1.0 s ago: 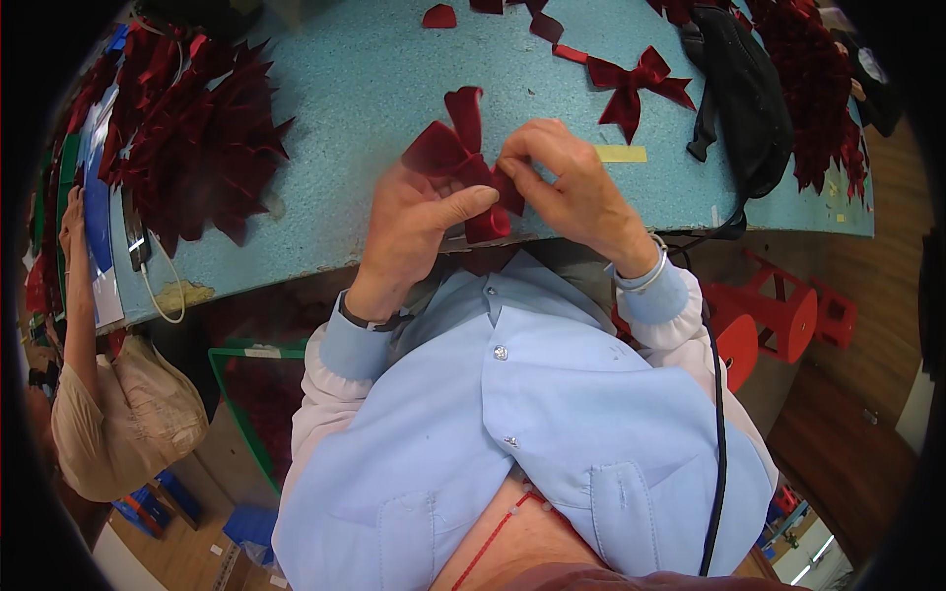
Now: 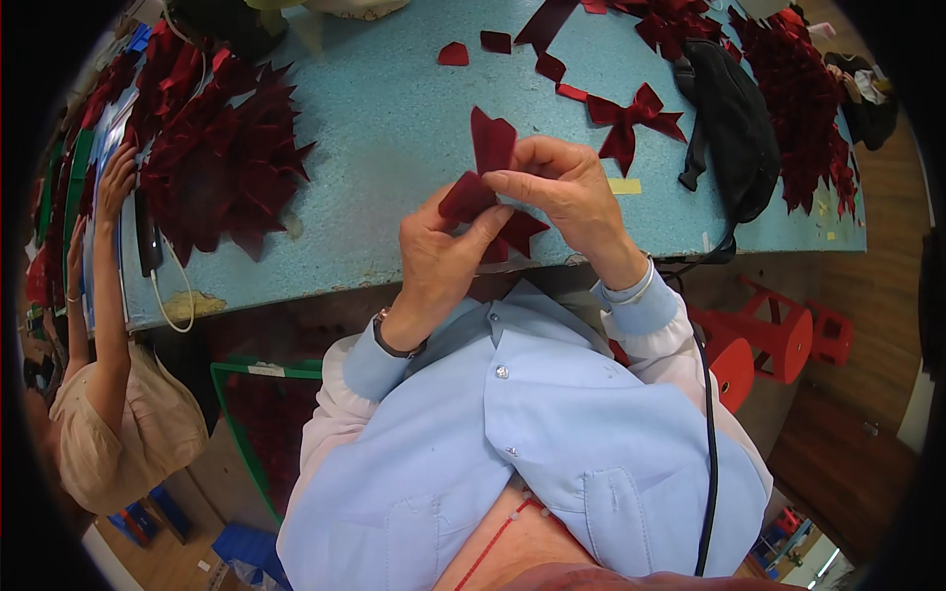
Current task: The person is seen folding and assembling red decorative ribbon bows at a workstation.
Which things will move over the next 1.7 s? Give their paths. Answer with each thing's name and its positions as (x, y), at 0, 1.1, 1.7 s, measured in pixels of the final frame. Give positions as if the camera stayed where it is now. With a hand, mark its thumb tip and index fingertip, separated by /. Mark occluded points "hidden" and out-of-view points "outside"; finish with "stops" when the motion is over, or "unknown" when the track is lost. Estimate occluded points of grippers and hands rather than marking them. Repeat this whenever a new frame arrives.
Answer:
dark red velvet ribbon bow: (491, 192) (535, 191) (563, 179)
left hand: (500, 205)/(495, 190) (538, 197)/(536, 178) (563, 184)/(561, 173)
right hand: (496, 177)/(499, 175) (545, 180)/(543, 160) (576, 150)/(576, 145)

